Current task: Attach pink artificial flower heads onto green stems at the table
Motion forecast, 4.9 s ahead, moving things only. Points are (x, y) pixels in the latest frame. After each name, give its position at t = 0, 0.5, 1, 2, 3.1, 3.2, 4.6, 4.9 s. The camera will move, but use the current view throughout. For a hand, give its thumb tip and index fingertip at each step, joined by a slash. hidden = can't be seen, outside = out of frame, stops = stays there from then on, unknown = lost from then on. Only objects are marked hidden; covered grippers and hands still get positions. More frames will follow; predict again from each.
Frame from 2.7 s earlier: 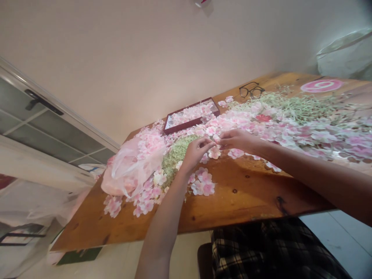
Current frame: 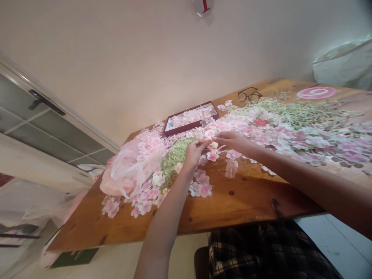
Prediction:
pink flower sprig with green stem: (213, 143) (219, 139) (210, 142) (212, 142) (220, 143) (220, 143) (211, 140) (217, 141)
left hand: (211, 141)/(210, 145) (204, 139)/(202, 143) (211, 143)/(208, 145) (209, 143)/(209, 145) (218, 144)/(220, 143) (217, 143)/(219, 143) (211, 141)/(209, 141) (204, 141)/(202, 141)
right hand: (213, 141)/(214, 145) (222, 137)/(221, 140) (212, 143)/(211, 143) (213, 142)/(214, 146) (219, 141)/(221, 144) (219, 143)/(222, 145) (215, 139)/(216, 144) (222, 142)/(219, 145)

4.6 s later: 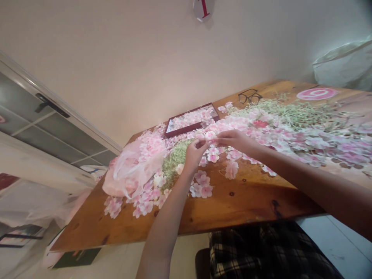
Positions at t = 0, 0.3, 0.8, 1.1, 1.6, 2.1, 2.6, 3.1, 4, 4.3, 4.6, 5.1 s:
pink flower sprig with green stem: (212, 141) (217, 142) (222, 148) (221, 142) (216, 142) (213, 143) (214, 141) (213, 140) (220, 138) (221, 137) (219, 139) (217, 142)
clump of pink fabric petals: (232, 170) (232, 170) (232, 170) (232, 170) (232, 170) (232, 170) (232, 170) (232, 170) (232, 170) (232, 161) (216, 155) (210, 157)
left hand: (211, 142)/(209, 142) (205, 142)/(203, 142) (205, 143)/(202, 143) (205, 143)/(203, 143) (208, 144)/(206, 144) (211, 143)/(209, 143) (212, 142)/(214, 143) (212, 143)/(213, 142) (218, 157)/(219, 155) (223, 163)/(226, 164) (212, 146)/(212, 146) (213, 144)/(213, 144)
right hand: (215, 141)/(216, 145) (222, 144)/(219, 146) (226, 149)/(227, 151) (223, 141)/(224, 145) (217, 142)/(217, 143) (215, 142)/(217, 142) (216, 143)/(217, 140) (215, 140)/(214, 137) (218, 140)/(223, 143) (220, 137)/(224, 139) (222, 140)/(225, 142) (221, 140)/(222, 142)

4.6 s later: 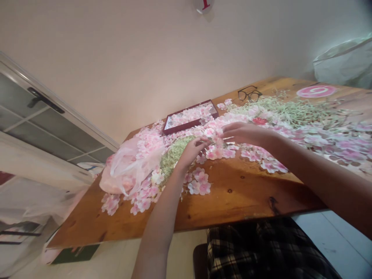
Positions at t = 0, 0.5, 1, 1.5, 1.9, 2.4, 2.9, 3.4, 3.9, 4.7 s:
pink flower sprig with green stem: (217, 136) (215, 139) (214, 136) (212, 137) (211, 137) (212, 133) (207, 136) (222, 134) (209, 141) hidden
left hand: (210, 143)/(210, 143) (211, 141)/(211, 141) (209, 137)/(210, 140) (210, 138)/(210, 139) (210, 139)/(209, 142) (207, 136)/(208, 134) (204, 137)/(204, 137) (204, 137)/(205, 136) (212, 144)/(210, 142) (196, 134)/(198, 137)
right hand: (221, 137)/(223, 139) (220, 137)/(220, 139) (216, 135)/(222, 140) (214, 137)/(223, 140) (212, 139)/(222, 142) (215, 134)/(220, 138) (211, 139)/(208, 133) (221, 124)/(221, 136) (212, 142)/(212, 142) unknown

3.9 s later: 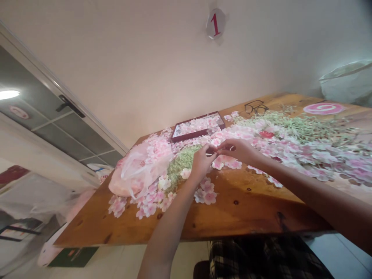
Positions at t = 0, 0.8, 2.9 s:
pink flower sprig with green stem: (216, 150) hidden (212, 98)
left hand: (220, 153)/(217, 151) (204, 143)/(207, 145) (234, 170)/(233, 170)

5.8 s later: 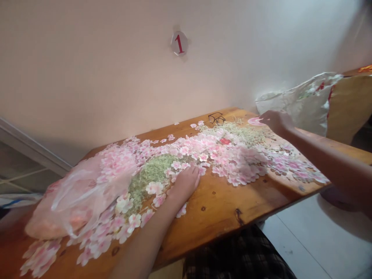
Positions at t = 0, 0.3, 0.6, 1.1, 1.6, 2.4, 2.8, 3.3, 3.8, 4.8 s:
left hand: (200, 175)/(199, 172) (200, 174)/(199, 172) (200, 175)/(200, 172) (180, 156)/(184, 159) (205, 184)/(202, 179) (197, 165)/(191, 160) (193, 163)/(191, 169) (186, 160)/(185, 164) (194, 165)/(192, 167) (191, 163)/(192, 163)

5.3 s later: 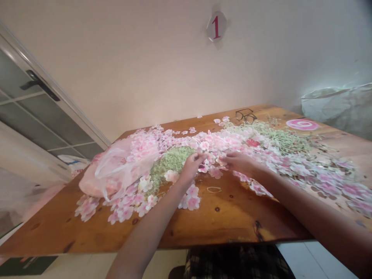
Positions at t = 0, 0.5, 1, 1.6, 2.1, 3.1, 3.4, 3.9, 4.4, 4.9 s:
pink flower sprig with green stem: (220, 160) (219, 159) (219, 162) (214, 159) (213, 159) (182, 148) (176, 147) stops
left hand: (208, 157)/(207, 159) (205, 156)/(205, 150) (216, 161)/(216, 159) (212, 158)/(211, 159) (212, 159)/(209, 159) (183, 148)/(182, 148) (178, 147)/(178, 147) stops
right hand: (219, 158)/(226, 163) (221, 157)/(223, 158) (218, 159)/(219, 162) (218, 157)/(217, 162) (217, 158)/(218, 164) (195, 159)/(192, 158) (188, 159)/(186, 159) (185, 154)/(185, 154) (190, 147)/(190, 148) (189, 148)/(189, 148)

